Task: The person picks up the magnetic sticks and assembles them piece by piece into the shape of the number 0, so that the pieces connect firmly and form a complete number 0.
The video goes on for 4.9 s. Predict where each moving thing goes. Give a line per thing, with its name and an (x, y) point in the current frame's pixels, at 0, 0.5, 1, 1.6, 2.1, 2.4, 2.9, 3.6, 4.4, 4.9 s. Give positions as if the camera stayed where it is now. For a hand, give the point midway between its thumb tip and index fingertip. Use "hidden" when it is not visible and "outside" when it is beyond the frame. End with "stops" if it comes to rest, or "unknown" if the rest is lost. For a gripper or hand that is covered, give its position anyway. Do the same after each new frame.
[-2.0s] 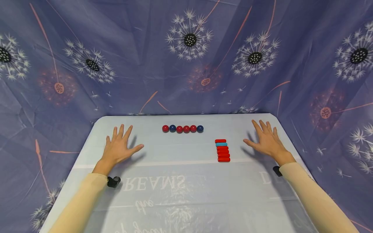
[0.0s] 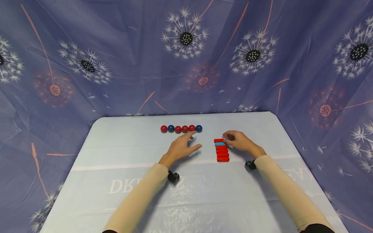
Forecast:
red magnetic stick: (219, 140) (219, 140) (218, 138) (215, 136) (206, 137) (199, 139) (189, 141) (184, 143) stops
left hand: (199, 139) (211, 142) (215, 138) (214, 137) (205, 137) (199, 139) (189, 143) (181, 144) stops
right hand: (224, 140) (223, 140) (222, 139) (217, 136) (208, 138) (201, 140) (192, 143) (186, 144) (186, 145) (190, 133)

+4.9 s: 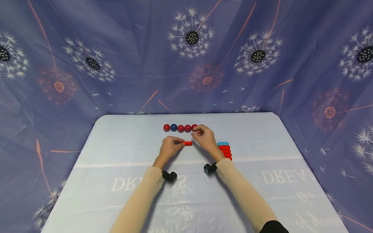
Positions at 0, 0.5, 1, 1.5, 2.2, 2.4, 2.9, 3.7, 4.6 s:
dark blue magnetic ball: (202, 128) (202, 128) (201, 128) (201, 128) (203, 130) (201, 132) (197, 140) stops
left hand: (184, 143) (184, 143) (184, 144) (184, 143) (184, 143) (184, 144) (184, 144) (184, 144) (176, 138)
right hand: (193, 132) (202, 124) (202, 126) (201, 126) (204, 130) (202, 133) (198, 140) (196, 142) (195, 143)

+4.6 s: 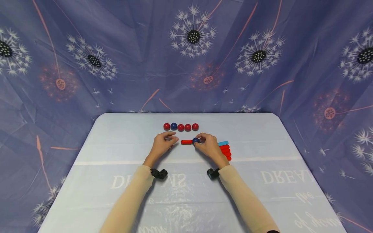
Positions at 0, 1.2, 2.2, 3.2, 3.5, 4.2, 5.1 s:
red magnetic ball: (167, 126) (167, 126) (166, 128) (170, 138) (173, 140) (178, 140) (177, 139)
left hand: (176, 137) (166, 126) (165, 128) (169, 139) (172, 142) (177, 141) (177, 139)

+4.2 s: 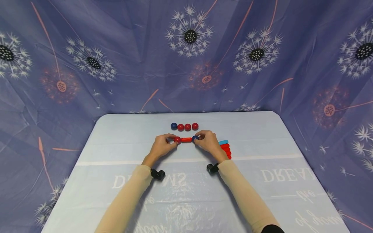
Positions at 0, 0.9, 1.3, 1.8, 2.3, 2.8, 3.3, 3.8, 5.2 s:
right hand: (195, 139) (194, 139) (193, 138) (193, 138) (194, 138) (195, 137) (200, 136) (216, 138) (226, 141)

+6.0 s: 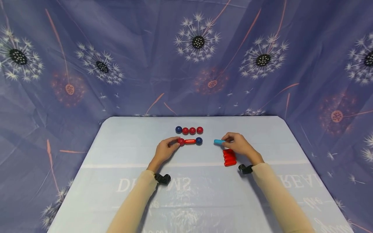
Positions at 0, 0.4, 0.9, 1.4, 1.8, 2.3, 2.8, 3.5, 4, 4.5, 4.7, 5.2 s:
light blue magnetic stick: (219, 142) (213, 141) (203, 145) (195, 149) (192, 148) (189, 147) (187, 146) (186, 148) (185, 148) (183, 149) stops
right hand: (223, 143) (216, 144) (207, 147) (198, 151) (195, 151) (192, 150) (189, 148) (188, 151) (186, 151) (184, 151) stops

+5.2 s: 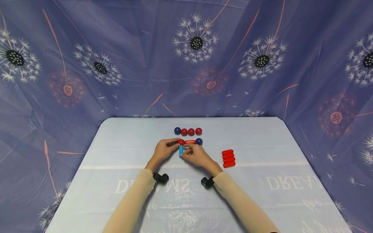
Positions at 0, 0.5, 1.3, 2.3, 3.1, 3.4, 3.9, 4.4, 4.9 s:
red magnetic ball: (199, 131) (199, 131) (199, 131) (198, 131) (200, 129) (200, 128) (193, 136) (188, 152) (186, 159)
right hand: (182, 152) (187, 145) (200, 130) (198, 131) (200, 129) (200, 128) (193, 136) (189, 153) (186, 161)

